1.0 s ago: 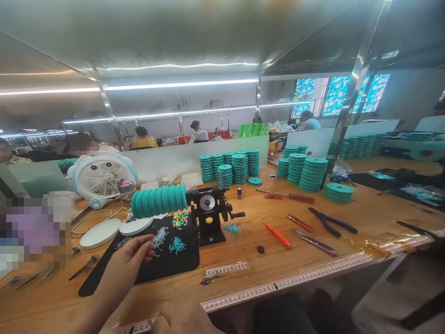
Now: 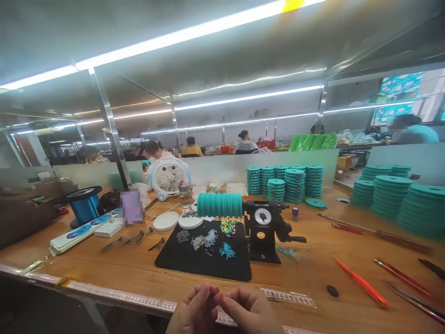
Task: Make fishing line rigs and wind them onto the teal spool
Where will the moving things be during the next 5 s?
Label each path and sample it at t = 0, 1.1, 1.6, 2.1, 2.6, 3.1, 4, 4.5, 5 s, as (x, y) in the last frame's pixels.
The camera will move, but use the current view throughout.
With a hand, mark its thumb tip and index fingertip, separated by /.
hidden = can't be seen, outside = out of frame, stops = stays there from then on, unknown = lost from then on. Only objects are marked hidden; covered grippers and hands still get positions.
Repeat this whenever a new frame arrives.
left hand: (212, 286)/(207, 287) (215, 283)/(208, 323) (186, 264)/(184, 272) (217, 281)/(215, 299) (221, 241)/(216, 244) (222, 238)/(217, 240) (228, 254)/(225, 262) (207, 248)/(206, 256) (171, 209)/(168, 209)
right hand: (219, 297)/(220, 309) (218, 283)/(219, 306) (250, 284)/(245, 294) (220, 304)/(222, 314) (227, 316)/(227, 323) (225, 318)/(222, 321) (237, 274)/(235, 281) (233, 274)/(234, 286) (224, 284)/(230, 294)

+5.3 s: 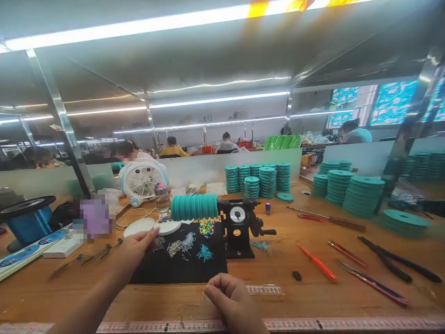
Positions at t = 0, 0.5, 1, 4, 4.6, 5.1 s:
left hand: (161, 230)/(159, 247) (206, 321)/(195, 328) (204, 333)/outside unknown
right hand: (205, 285)/(210, 297) (204, 300)/(210, 308) (204, 305)/(211, 312) (189, 312)/(197, 325) (190, 310)/(197, 325) (201, 298)/(202, 302)

